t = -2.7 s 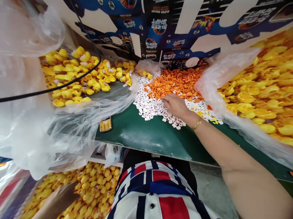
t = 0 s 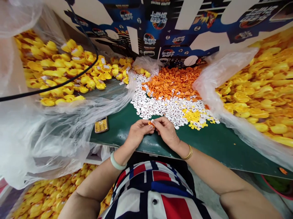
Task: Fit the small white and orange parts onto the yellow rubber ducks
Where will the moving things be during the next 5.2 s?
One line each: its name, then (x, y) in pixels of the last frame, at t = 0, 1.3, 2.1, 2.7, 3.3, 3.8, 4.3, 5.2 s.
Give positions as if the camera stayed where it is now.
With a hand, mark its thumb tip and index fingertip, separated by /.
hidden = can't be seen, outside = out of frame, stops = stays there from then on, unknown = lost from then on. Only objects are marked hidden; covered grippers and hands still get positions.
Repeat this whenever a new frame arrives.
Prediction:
orange duck beak: (150, 123) (146, 126) (158, 124) (162, 130) (163, 133) (162, 136) (167, 138) (166, 121)
white duck eye piece: (152, 121) (148, 122) (157, 120) (163, 126) (164, 130) hidden hidden (164, 117)
yellow duck half with white insert: hidden hidden (150, 122) (154, 134) (154, 137) (155, 141) (158, 142) (158, 126)
right hand: (153, 121)/(153, 124) (148, 127)/(147, 124) (158, 124)/(156, 119) (165, 132)/(163, 128) (165, 136)/(162, 129) (163, 139)/(159, 131) (170, 142)/(166, 129) (192, 128)/(188, 127)

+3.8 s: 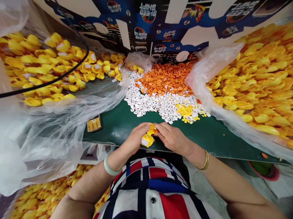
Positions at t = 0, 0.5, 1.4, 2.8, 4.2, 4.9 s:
orange duck beak: (155, 131) (160, 132) (159, 116) (156, 114) (150, 117) (151, 118)
yellow duck half with white insert: (149, 136) (151, 137) (151, 122) (151, 121) (144, 125) (146, 125)
plain yellow duck half: hidden hidden hidden hidden (171, 130) (161, 125)
left hand: (150, 125)/(153, 126) (154, 123)/(163, 125) (152, 109)/(159, 111) (151, 109)/(154, 111) (143, 112)/(148, 114) (140, 111)/(150, 115)
right hand: (157, 134)/(152, 126) (163, 136)/(159, 123) (185, 122)/(181, 121) (155, 132)/(153, 130) (171, 123)/(169, 118) (162, 135)/(159, 123)

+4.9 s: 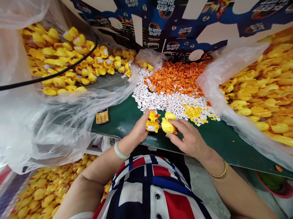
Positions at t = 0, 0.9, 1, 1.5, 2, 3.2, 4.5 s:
orange duck beak: (158, 116) hidden hidden hidden (162, 128) (172, 130) (148, 115)
white duck eye piece: hidden hidden hidden hidden (159, 126) (169, 127) hidden
yellow duck half with white insert: (153, 122) (147, 126) (147, 127) (149, 129) (153, 134) (160, 136) (148, 127)
plain yellow duck half: (168, 123) (151, 122) (152, 122) (152, 124) (156, 130) (163, 132) (153, 127)
left hand: (148, 108)/(157, 113) (142, 107)/(155, 113) (142, 108)/(156, 113) (155, 120)/(157, 113) (159, 137)/(161, 119) (161, 134)/(163, 133) (155, 115)/(153, 114)
right hand: (168, 134)/(166, 121) (154, 130)/(149, 123) (154, 130)/(149, 123) (154, 132)/(154, 119) (155, 133)/(157, 126) (162, 134)/(163, 123) (153, 136)/(154, 122)

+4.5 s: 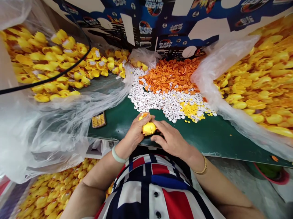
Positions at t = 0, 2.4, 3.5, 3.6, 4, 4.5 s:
white duck eye piece: hidden hidden (155, 100) (150, 107) (149, 120) (152, 118)
left hand: (151, 115)/(149, 114) (107, 174)/(104, 184) (143, 115)/(142, 114) (145, 117)/(145, 116) (150, 122)/(149, 121) (145, 98)/(148, 97)
right hand: (150, 137)/(150, 122) (158, 88)/(157, 90) (154, 100)/(155, 100) (151, 107)/(151, 107) (147, 117)/(148, 118) (153, 115)/(152, 115)

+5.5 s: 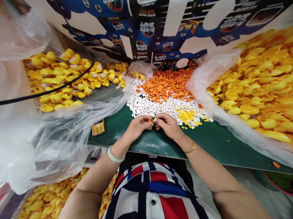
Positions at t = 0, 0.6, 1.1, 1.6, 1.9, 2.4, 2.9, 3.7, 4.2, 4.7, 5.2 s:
white duck eye piece: (155, 120) (154, 118) (146, 126) (148, 124) (154, 115) (161, 114) (161, 125) (162, 131) (162, 132) (162, 133) (162, 135)
orange duck beak: (152, 122) (151, 118) (145, 129) (146, 127) (153, 118) (159, 115) (159, 129) (161, 134) (161, 135) (160, 136) (162, 139)
yellow duck half with white insert: hidden hidden hidden hidden (131, 92) (155, 123) (147, 132) (154, 137) (152, 138) (153, 140) (155, 144)
left hand: (154, 123)/(152, 119) (154, 121)/(152, 118) (123, 87)/(125, 85) (120, 86)/(119, 83) (129, 95)/(128, 93) (148, 120)/(151, 117) (147, 125)/(151, 122) (157, 128)/(159, 128) (157, 128)/(159, 128) (155, 128)/(160, 131) (159, 132)/(166, 130)
right hand: (155, 120)/(154, 118) (154, 121)/(153, 117) (146, 131)/(145, 125) (146, 130)/(146, 126) (154, 119)/(152, 114) (161, 116)/(159, 115) (160, 131)/(160, 123) (161, 136)/(161, 132) (162, 137)/(160, 132) (161, 139)/(157, 128) (164, 141)/(160, 133)

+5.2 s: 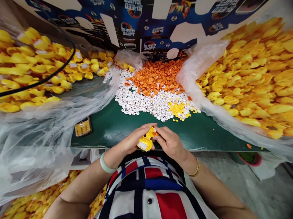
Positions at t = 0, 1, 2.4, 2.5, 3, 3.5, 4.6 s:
orange duck beak: (154, 134) (147, 113) (147, 112) (147, 111) (141, 115) hidden hidden
yellow duck half with white insert: (147, 140) (144, 120) (142, 119) (142, 118) (136, 123) (136, 127) (135, 129)
plain yellow duck half: hidden hidden hidden (179, 115) (155, 129) (141, 124) (139, 126)
left hand: (151, 128)/(157, 125) (144, 109)/(146, 109) (142, 108)/(144, 108) (142, 107)/(144, 108) (132, 110)/(140, 114) (132, 110)/(147, 115) (134, 113)/(145, 117)
right hand: (156, 136)/(151, 128) (153, 130)/(151, 129) unknown

